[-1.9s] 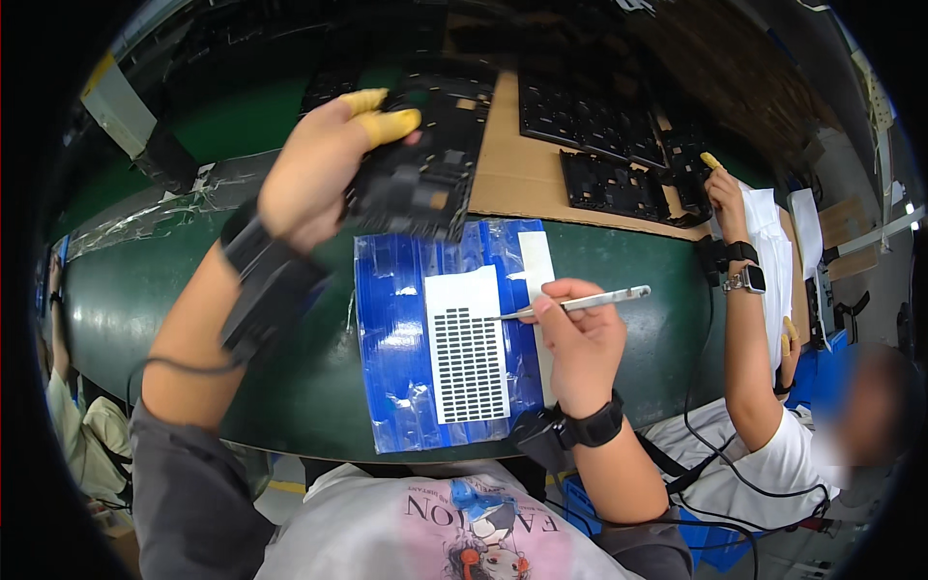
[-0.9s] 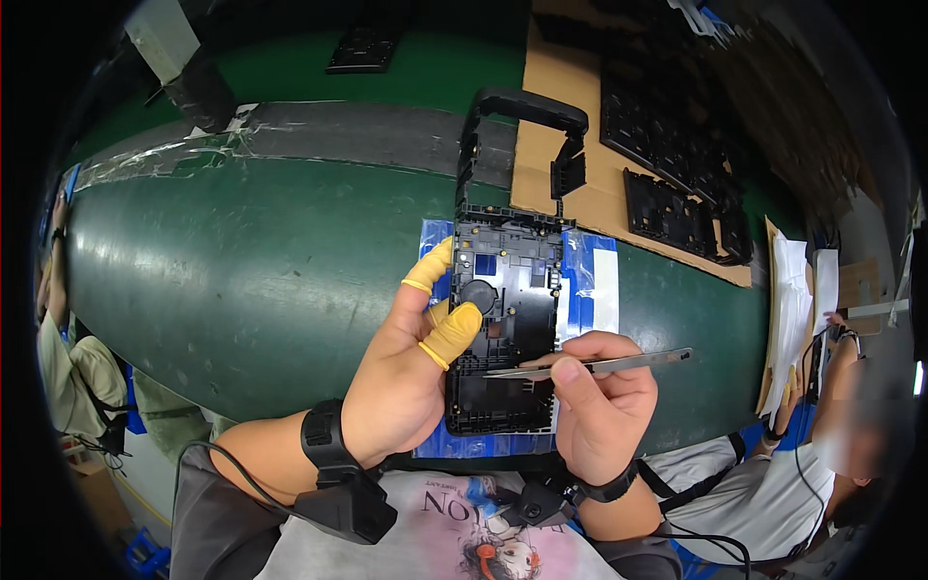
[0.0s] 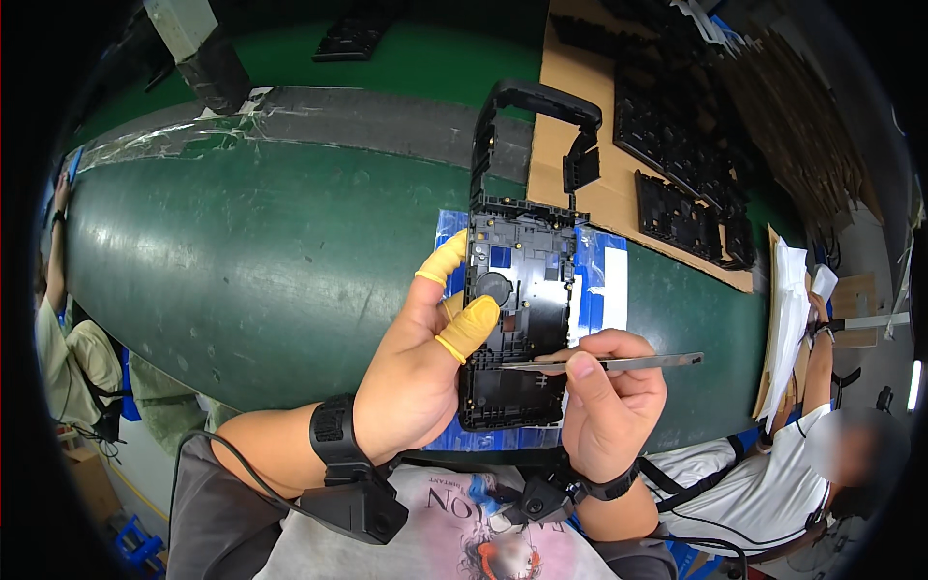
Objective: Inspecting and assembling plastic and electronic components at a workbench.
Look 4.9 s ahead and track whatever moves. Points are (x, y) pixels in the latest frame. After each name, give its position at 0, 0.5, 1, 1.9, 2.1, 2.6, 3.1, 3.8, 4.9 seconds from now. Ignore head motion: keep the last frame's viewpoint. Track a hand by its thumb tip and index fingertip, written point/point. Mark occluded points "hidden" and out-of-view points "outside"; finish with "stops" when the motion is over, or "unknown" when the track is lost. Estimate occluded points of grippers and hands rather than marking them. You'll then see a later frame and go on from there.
metal tweezers: (606, 364) (613, 356) (637, 333) (601, 351) (598, 354) (599, 356) (611, 348) (666, 401) (604, 322)
black plastic housing: (523, 275) (522, 267) (468, 248) (520, 295) (515, 294) (514, 298) (462, 294) (347, 28) (347, 28)
black plastic housing: (687, 222) (687, 222) (687, 222) (687, 222) (687, 222) (687, 222) (687, 222) (687, 222) (438, 202)
left hand: (497, 300)/(483, 237) (494, 365)/(466, 223) (411, 231)/(423, 193) (476, 282)/(494, 251) (476, 284)/(494, 252) (483, 289)/(496, 251) (490, 349)/(473, 241) (501, 45)/(497, 19) (372, 203)/(384, 159)
right hand: (578, 364)/(593, 340) (604, 351)/(616, 329) (616, 324)/(625, 311) (571, 353)/(586, 329) (572, 354)/(587, 331) (576, 357)/(589, 333) (604, 345)/(615, 326) (669, 398)/(676, 390) (569, 316)/(577, 301)

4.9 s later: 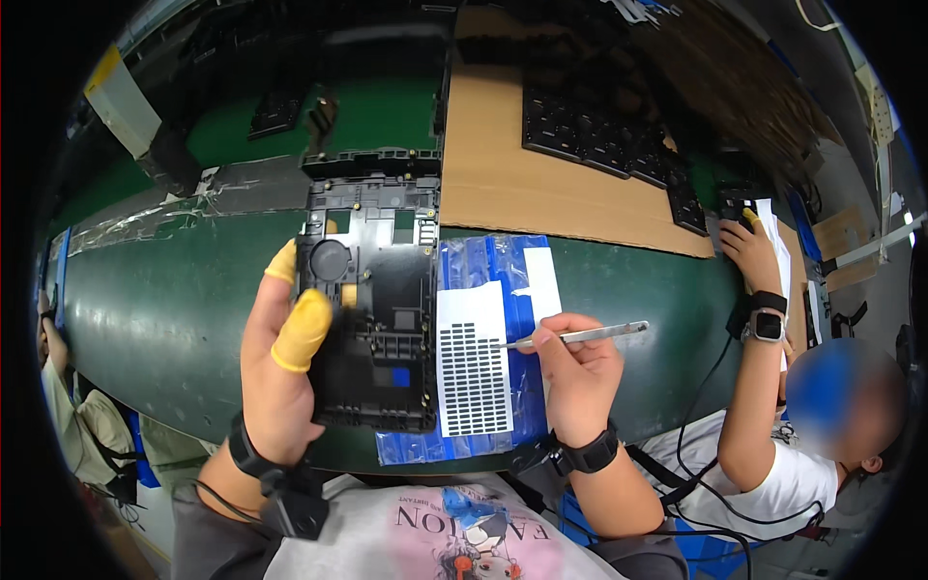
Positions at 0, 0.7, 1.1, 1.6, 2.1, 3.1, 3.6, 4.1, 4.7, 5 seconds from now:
metal tweezers: (577, 336) (616, 342) (633, 361) (586, 388) (582, 386) (608, 340) (618, 342) (576, 374) (572, 370) (571, 368)
black plastic housing: (374, 275) (429, 290) (472, 311) (487, 327) (480, 327) (414, 304) (458, 317) (481, 336) stops
left hand: (316, 290)/(328, 233) (401, 329)/(384, 280) (424, 333)/(428, 293) (455, 356)/(453, 310) (454, 357)/(455, 312) (355, 315)/(364, 276) (422, 330)/(430, 300) (441, 352)/(453, 319) stops
right hand: (541, 337)/(547, 321) (585, 339)/(594, 323) (611, 364)/(619, 340) (560, 393)/(573, 364) (553, 391)/(567, 362) (587, 336)/(593, 320) (603, 340)/(609, 321) (554, 373)/(564, 342) (559, 361)/(565, 334) (551, 360)/(560, 334)

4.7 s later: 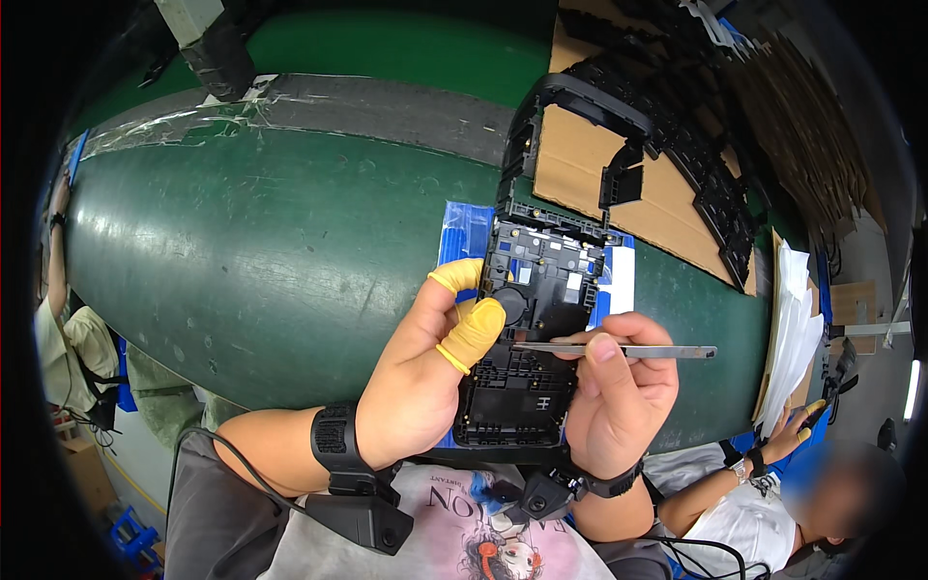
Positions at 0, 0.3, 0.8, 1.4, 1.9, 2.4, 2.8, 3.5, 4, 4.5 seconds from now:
metal tweezers: (615, 349) (614, 347) (693, 377) (703, 435) (646, 346) (627, 327) (630, 332) (602, 371) (606, 368) (633, 330)
black plastic housing: (544, 284) (541, 286) (528, 261) (456, 20) stops
black plastic housing: (590, 71) (590, 71) (590, 71) (590, 71) (573, 110) (489, 247) (503, 253) (520, 276) (521, 271) (452, 225)
left hand: (490, 305)/(500, 265) (488, 307)/(499, 267) (502, 292)/(496, 228) (573, 68)/(555, 59) (556, 57)/(560, 76) (442, 231)/(442, 192) (458, 267)/(459, 215) (478, 288)/(482, 242) (502, 371)/(480, 240) (382, 214)/(397, 173)
right hand: (605, 337)/(614, 312) (597, 335)/(608, 311) (695, 374)/(699, 354) (704, 428)/(711, 417) (616, 337)/(625, 320) (598, 323)/(607, 303) (603, 328)/(613, 311) (575, 369)/(590, 341) (572, 369)/(590, 341) (609, 322)/(619, 305)

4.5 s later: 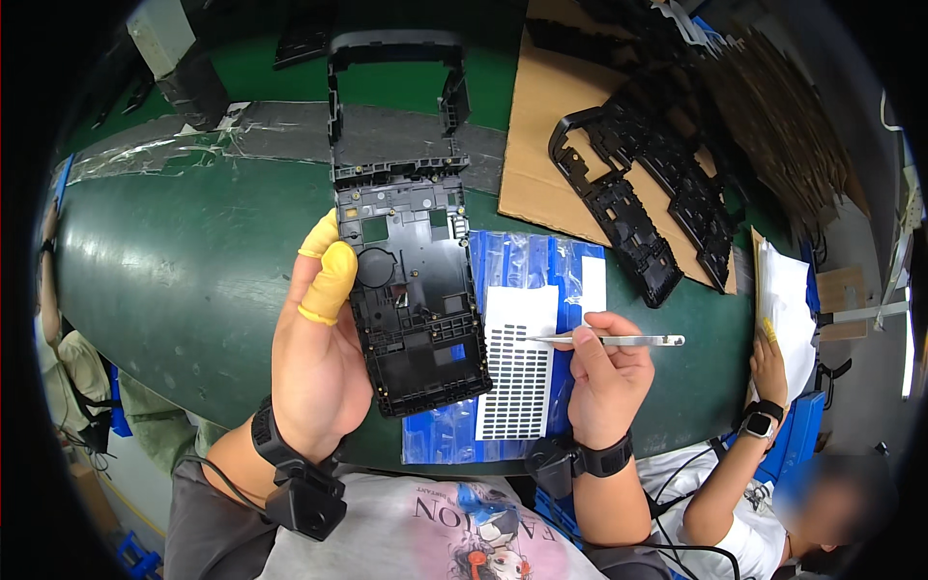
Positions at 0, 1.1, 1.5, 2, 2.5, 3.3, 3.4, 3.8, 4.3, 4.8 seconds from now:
metal tweezers: (606, 339) (573, 372) (569, 368) (566, 369) (565, 371) (678, 417) (684, 438) (687, 433) (645, 351) (601, 329)
black plastic housing: (410, 254) (479, 309) (473, 307) (464, 304) (428, 167) (402, 58) outside (400, 16) stops
black plastic housing: (621, 217) (621, 217) (621, 217) (621, 217) (621, 217) (621, 217) (621, 217) (622, 210) (462, 205) (440, 244)
left hand: (344, 248)/(359, 203) (436, 314)/(455, 276) unknown
right hand: (581, 333)/(591, 315) (546, 370)/(563, 344) (539, 365)/(556, 340) (541, 364)/(556, 339) (541, 364)/(557, 339) (678, 415)/(684, 402) (681, 431)/(687, 420) (688, 430)/(694, 417) (620, 347)/(631, 329) (571, 326)/(580, 309)

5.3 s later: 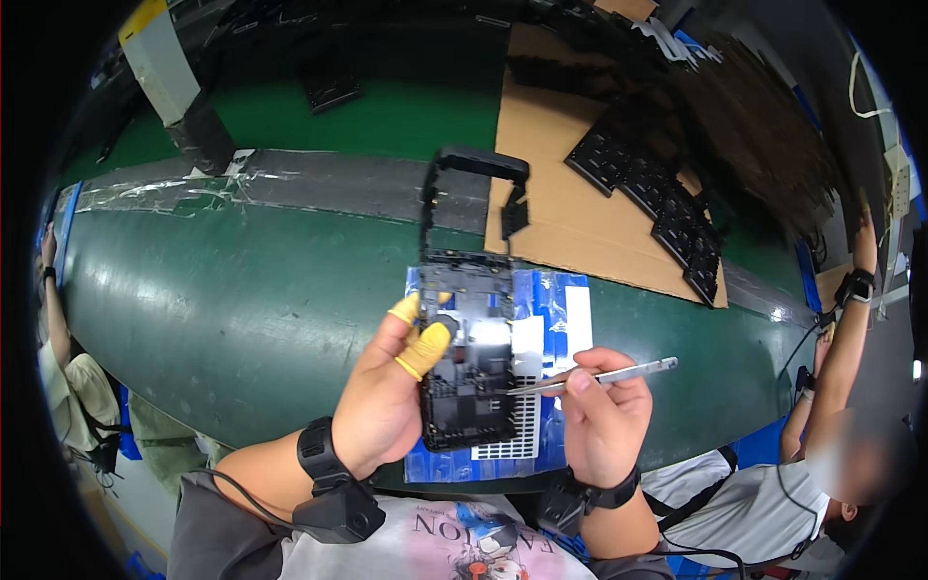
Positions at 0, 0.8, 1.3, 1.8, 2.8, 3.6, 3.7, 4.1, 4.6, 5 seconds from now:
metal tweezers: (594, 378) (559, 393) (605, 369) (583, 346) (559, 366) (554, 367) (553, 367) (552, 365) (550, 364) (669, 408)
black plastic housing: (468, 316) (463, 323) (452, 304) (397, 280) (463, 331) (454, 331) (452, 331) (447, 331) (442, 327) (455, 311)
left hand: (444, 328)/(450, 289) (444, 336)/(456, 293) (448, 394)/(433, 272) (347, 261)/(381, 244) (425, 318)/(458, 304) unknown
right hand: (573, 379)/(579, 354) (529, 396)/(543, 367) (585, 369)/(597, 342) (556, 346)/(561, 329) (532, 368)/(544, 339) (529, 368)/(539, 342) (530, 369)/(540, 341) (530, 369)/(539, 340) (524, 365)/(535, 340) (667, 404)/(670, 388)

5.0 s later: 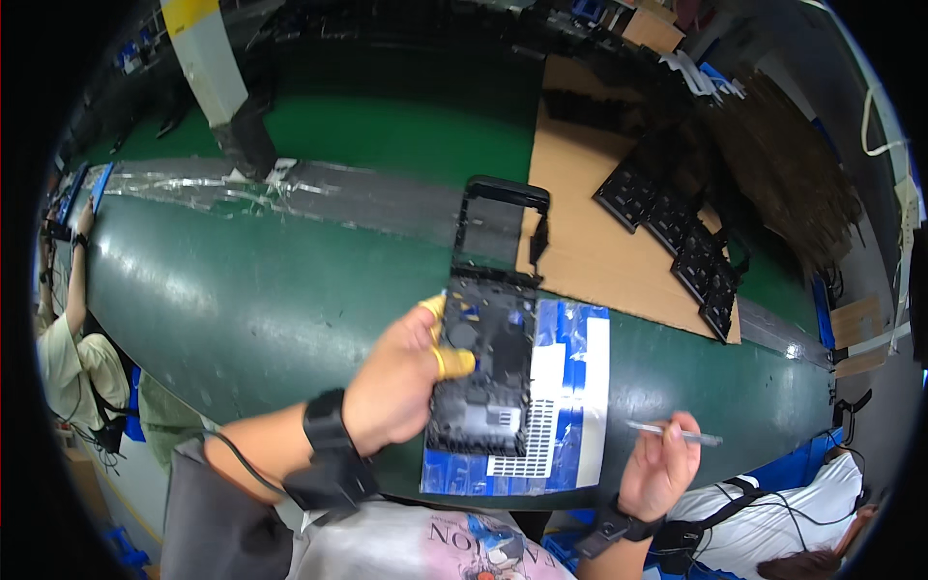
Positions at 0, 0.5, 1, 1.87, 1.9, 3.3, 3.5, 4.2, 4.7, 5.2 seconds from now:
metal tweezers: (674, 432) (685, 474) (644, 442) (597, 385) (598, 385) hidden (563, 412) (595, 372) (592, 372) (553, 385)
black plastic housing: (487, 331) (336, 125) stops
black plastic housing: (628, 191) (628, 191) (575, 175) (457, 336) (459, 334) (476, 349) (483, 347) (446, 328) (454, 330) (476, 349)
left hand: (472, 349)/(489, 299) (582, 143)/(564, 134) (527, 184)/(537, 176) (414, 320)/(423, 291) (414, 320)/(426, 290) (455, 353)/(465, 310) (474, 417)/(464, 313) (413, 319)/(434, 294) (426, 324)/(442, 300) (432, 330)/(468, 319)
right hand: (672, 428)/(677, 414) (683, 465)/(687, 456) (627, 436)/(631, 428) (569, 382)/(577, 369) (570, 382)/(578, 369) unknown

